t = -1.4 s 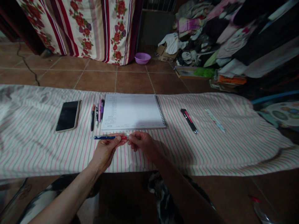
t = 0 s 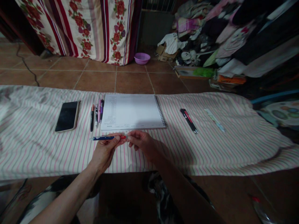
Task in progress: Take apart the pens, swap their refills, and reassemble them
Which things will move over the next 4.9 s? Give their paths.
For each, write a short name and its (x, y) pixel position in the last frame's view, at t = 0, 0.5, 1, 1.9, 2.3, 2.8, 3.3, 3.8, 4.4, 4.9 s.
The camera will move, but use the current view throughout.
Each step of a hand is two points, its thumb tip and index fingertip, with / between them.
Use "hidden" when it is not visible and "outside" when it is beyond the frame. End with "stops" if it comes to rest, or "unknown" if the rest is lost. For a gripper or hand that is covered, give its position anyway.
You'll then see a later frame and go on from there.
right hand: (127, 137)/(128, 137) (128, 135)/(129, 142) (128, 137)/(128, 137) (128, 137)/(128, 137) (128, 135)/(129, 143) (128, 138)/(128, 139) (129, 135)/(130, 144) (128, 139)/(127, 138) (129, 135)/(130, 143) (129, 137)/(128, 137)

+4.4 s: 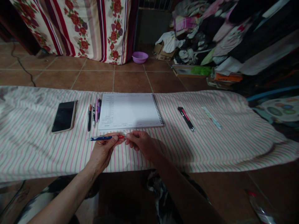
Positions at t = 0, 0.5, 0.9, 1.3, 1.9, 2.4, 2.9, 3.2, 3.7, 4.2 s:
right hand: (127, 134)/(127, 142) (127, 136)/(126, 137) (126, 134)/(127, 143) (126, 136)/(126, 139) (127, 133)/(127, 141) (127, 135)/(128, 137) (127, 133)/(128, 136) (128, 133)/(128, 136) (128, 133)/(128, 136) (131, 134)/(131, 137)

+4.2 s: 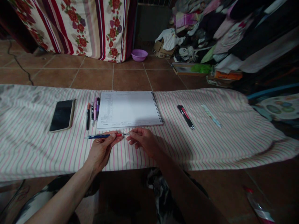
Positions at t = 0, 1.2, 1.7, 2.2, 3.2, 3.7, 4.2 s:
blue and red pen: (104, 136) (106, 136) (106, 136) (107, 136) (106, 136) (109, 135) (111, 135)
small silver pen tip cone: (126, 134) (135, 133) (134, 132) hidden hidden hidden (137, 131)
left hand: (116, 134)/(116, 132) (118, 134)/(117, 134) (119, 134)/(117, 134) (119, 134)/(117, 134) (119, 134)/(118, 134) (119, 135)/(118, 134) (120, 136)/(122, 137)
right hand: (130, 132)/(130, 135) (135, 134)/(135, 135) (138, 136)/(134, 134) (138, 134)/(136, 134) (140, 134)/(137, 134) (141, 133)/(139, 135) (138, 130)/(138, 133)

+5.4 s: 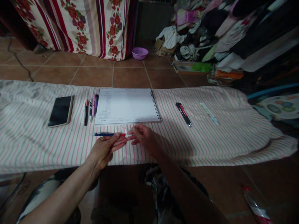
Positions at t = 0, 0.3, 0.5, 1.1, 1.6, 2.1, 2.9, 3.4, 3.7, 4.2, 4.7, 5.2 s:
small silver pen tip cone: (129, 132) (129, 131) (132, 131) (134, 127) hidden hidden (119, 131) hidden hidden hidden hidden hidden
left hand: (119, 135)/(123, 137) (120, 135)/(124, 136) (121, 134)/(123, 136) (119, 133)/(122, 134) (113, 131)/(116, 130) (109, 131)/(111, 131) (114, 135)/(116, 133) (117, 136)/(117, 133) (118, 137)/(119, 134) stops
right hand: (132, 128)/(132, 131) (132, 127)/(131, 131) (134, 127)/(133, 130) (138, 123)/(137, 128) (145, 118)/(142, 124) (136, 120)/(135, 127) (121, 128)/(121, 131) (121, 133)/(119, 134) (121, 134)/(119, 133) (122, 131)/(120, 133) stops

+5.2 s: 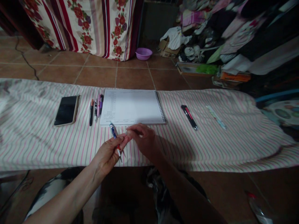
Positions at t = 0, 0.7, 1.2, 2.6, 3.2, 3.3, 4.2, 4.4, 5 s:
left hand: (123, 139)/(124, 133) (123, 139)/(123, 135) (124, 139)/(124, 136) (124, 139)/(125, 138) (124, 140)/(125, 139) (125, 140)/(125, 139) (126, 138)/(126, 139) (126, 139)/(126, 137) (125, 138)/(126, 135)

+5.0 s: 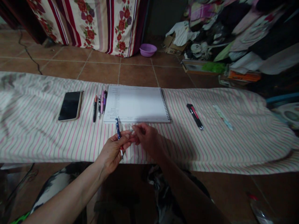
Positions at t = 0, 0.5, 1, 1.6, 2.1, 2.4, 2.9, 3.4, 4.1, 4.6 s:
right hand: (133, 126)/(134, 133) (130, 133)/(131, 134) (140, 131)/(140, 133) (142, 131)/(142, 134) (138, 131)/(138, 133) (137, 132)/(138, 133) (142, 132)/(141, 133) (143, 132)/(140, 131) (140, 136)/(136, 134) (137, 134)/(136, 134)

